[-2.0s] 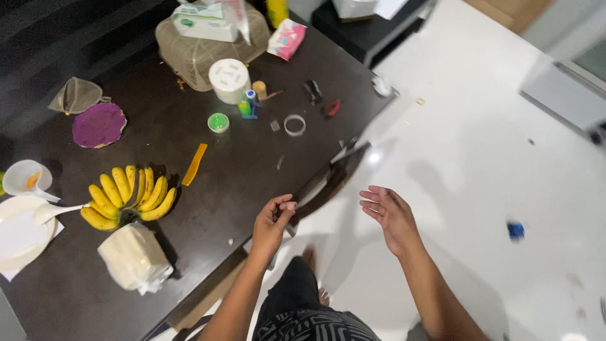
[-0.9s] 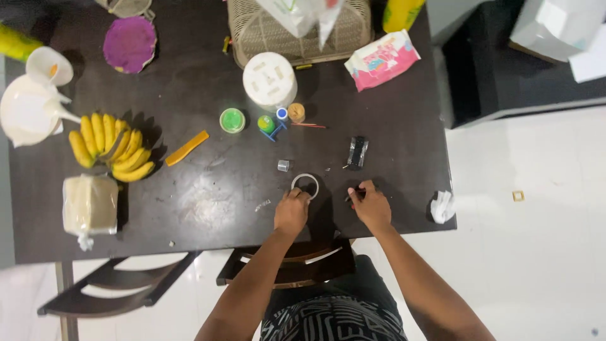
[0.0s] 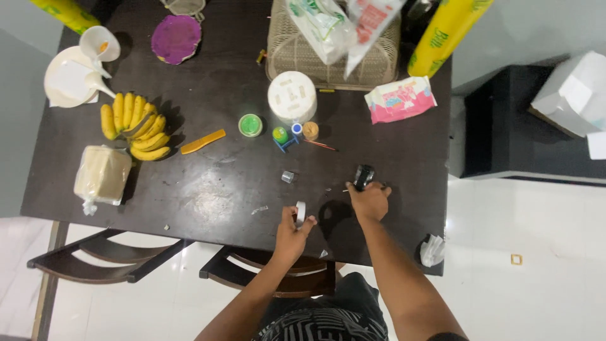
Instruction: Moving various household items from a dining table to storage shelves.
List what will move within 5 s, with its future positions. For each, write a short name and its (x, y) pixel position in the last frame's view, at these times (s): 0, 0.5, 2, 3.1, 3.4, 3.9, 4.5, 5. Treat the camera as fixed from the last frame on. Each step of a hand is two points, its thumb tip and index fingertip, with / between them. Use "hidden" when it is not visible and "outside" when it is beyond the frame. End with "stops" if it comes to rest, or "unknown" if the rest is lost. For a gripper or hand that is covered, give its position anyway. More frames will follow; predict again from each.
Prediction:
white tape ring: (300, 214) (293, 206) (236, 218) (233, 201) (235, 208) (238, 219) (231, 216) (227, 203)
red-handled pliers: hidden hidden hidden (279, 194) (262, 213) (276, 199) (290, 185) (285, 196)
black metal stapler: (364, 177) (315, 198) (249, 221) (246, 201) (257, 202) (235, 221) (228, 218) (224, 207)
thin red brush: (323, 145) (323, 145) (310, 160) hidden hidden (306, 179) (287, 180) (290, 166)
blue disposable razors: (286, 144) (286, 144) (286, 144) (263, 187) (254, 201) (239, 214) (231, 212) (226, 202)
small clear plastic cup: (288, 176) (288, 176) (288, 176) (288, 176) (288, 176) (288, 176) (282, 187) (280, 181)
left hand: (312, 217)/(301, 212) (303, 204)/(296, 203) (247, 211)/(244, 214) (230, 196)/(242, 190) (243, 198)/(251, 198) (232, 211)/(233, 211) (225, 209)/(229, 208) (220, 198)/(222, 195)
right hand: (347, 187)/(370, 190) (316, 215)/(327, 204) (319, 170)/(323, 160) (266, 194)/(268, 189) (252, 215)/(254, 206) (300, 184)/(303, 184) (275, 189)/(290, 187) (285, 169)/(275, 173)

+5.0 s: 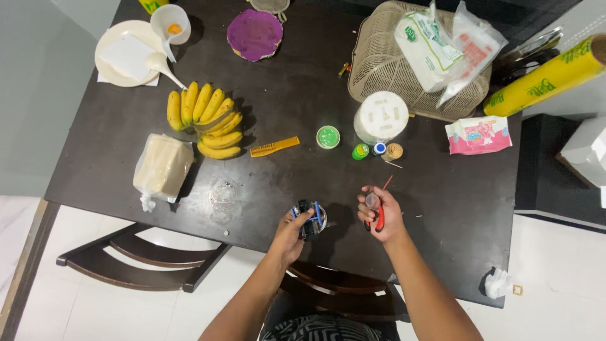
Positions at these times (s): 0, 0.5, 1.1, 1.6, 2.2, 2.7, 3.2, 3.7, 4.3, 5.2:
white tape ring: (316, 217) (338, 207) (342, 199) (232, 229) outside outside outside outside outside outside
red-handled pliers: (377, 216) (393, 204) (392, 198) (281, 220) (17, 329) outside outside outside outside outside
black metal stapler: (307, 220) (327, 209) (332, 202) (224, 238) outside outside outside outside outside outside
thin red brush: (385, 187) (396, 172) (388, 169) (260, 189) outside outside outside outside outside outside
blue disposable razors: (310, 215) (328, 204) (332, 199) (229, 227) outside outside outside outside outside outside
small clear plastic cup: (372, 201) (383, 189) (380, 188) (269, 209) (21, 317) outside outside outside outside outside
left hand: (312, 211)/(312, 207) (333, 200)/(333, 197) (336, 194)/(337, 191) (220, 229)/(222, 224) outside outside outside outside outside outside
right hand: (378, 189)/(366, 191) (384, 174)/(386, 177) (385, 171)/(377, 177) (260, 195)/(254, 203) outside outside outside outside outside outside

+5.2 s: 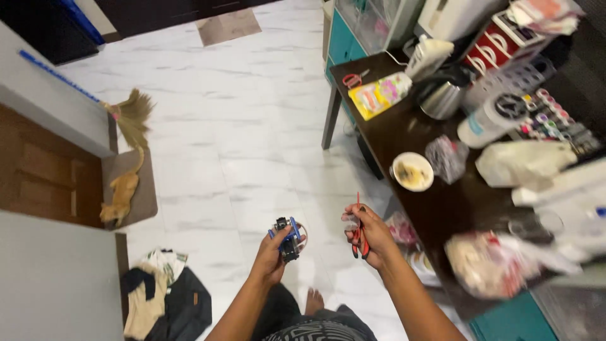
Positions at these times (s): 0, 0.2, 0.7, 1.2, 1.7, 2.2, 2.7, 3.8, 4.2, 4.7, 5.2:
white tape ring: (297, 235) (292, 173) (309, 48) outside outside outside outside hidden hidden hidden hidden
red-handled pliers: (361, 240) (344, 174) (345, 76) outside outside outside outside outside outside outside outside
black metal stapler: (286, 239) (283, 176) (300, 48) outside outside outside outside hidden hidden hidden hidden
thin red brush: (359, 207) (342, 145) (350, 55) outside outside outside outside outside outside outside outside
blue disposable razors: (289, 229) (285, 168) (303, 43) outside outside outside outside hidden hidden hidden hidden
small clear plastic cup: (350, 224) (336, 160) (341, 65) outside outside outside outside outside outside outside outside
left hand: (288, 227)/(294, 225) (284, 164)/(290, 166) (301, 38)/(308, 44) outside outside outside outside outside outside outside outside
right hand: (356, 209)/(348, 211) (340, 146)/(334, 150) (348, 56)/(343, 59) outside outside outside outside outside outside outside outside

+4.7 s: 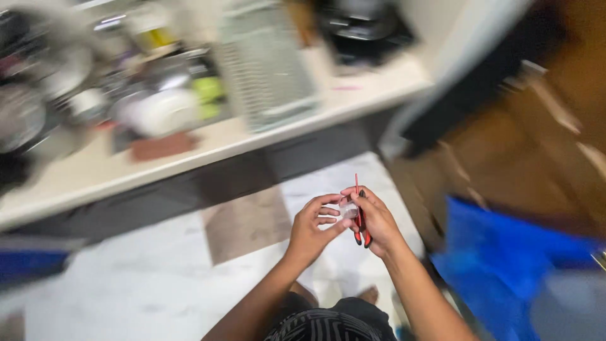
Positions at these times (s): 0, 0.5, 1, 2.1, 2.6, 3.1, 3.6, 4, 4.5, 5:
red-handled pliers: (362, 227) (193, 207) (144, 142) (119, 128) (182, 233) outside outside outside outside outside
thin red brush: (357, 188) (175, 180) (132, 127) (125, 112) (207, 183) outside outside outside outside outside
small clear plastic cup: (347, 209) (151, 210) (101, 160) hidden hidden hidden hidden hidden hidden hidden
left hand: (347, 223)/(339, 198) (158, 215)/(139, 197) (109, 160)/(94, 154) (122, 117)/(136, 120) (204, 181)/(212, 188) outside outside outside outside outside
right hand: (355, 192)/(345, 194) (173, 187)/(172, 192) (131, 131)/(130, 137) (125, 111)/(119, 115) (196, 215)/(206, 198) outside outside outside outside outside

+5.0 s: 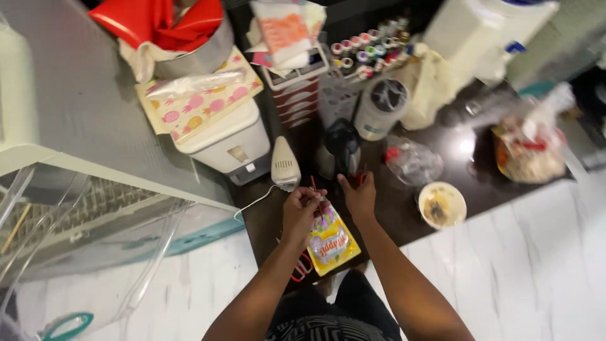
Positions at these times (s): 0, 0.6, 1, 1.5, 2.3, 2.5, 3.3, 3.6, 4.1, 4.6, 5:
red-handled pliers: (358, 180) (405, 158) (315, 130) (307, 126) (310, 101) (310, 99) (310, 91) (310, 91) hidden hidden hidden
thin red brush: (315, 191) (318, 158) (304, 160) (297, 163) (302, 148) (301, 149) (301, 105) hidden hidden hidden hidden
steel and black kettle: (339, 150) (361, 146) stops
small red organizer drawer: (295, 89) (295, 89) (295, 89) (302, 102) (303, 106) (303, 106) (303, 106) (303, 106) (297, 89) (319, 73) hidden
left hand: (318, 196)/(314, 196) (319, 158)/(317, 156) (306, 162)/(304, 162) (302, 171)/(299, 171) (306, 161)/(301, 152) (308, 160)/(308, 154) (303, 104)/(301, 99) (310, 118)/(307, 116) (278, 199)/(276, 200) (389, 163)/(392, 158) outside
right hand: (340, 175)/(355, 178) (387, 158)/(395, 155) (314, 118)/(314, 113) (306, 117)/(308, 106) (309, 113)/(314, 92) (299, 104)/(309, 92) (352, 114)/(352, 106) (328, 136)/(325, 131) (297, 137)/(299, 109) (506, 152)/(483, 140) outside

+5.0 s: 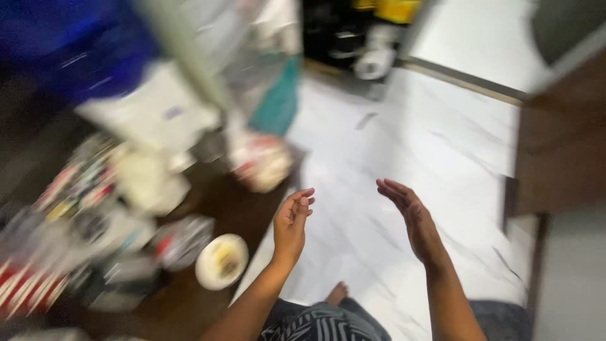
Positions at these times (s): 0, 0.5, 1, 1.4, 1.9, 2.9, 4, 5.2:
left hand: (305, 200)/(312, 194) (449, 101)/(447, 91) outside outside outside outside outside outside
right hand: (416, 204)/(386, 182) (519, 108)/(495, 105) outside/(602, 9) outside outside outside outside outside

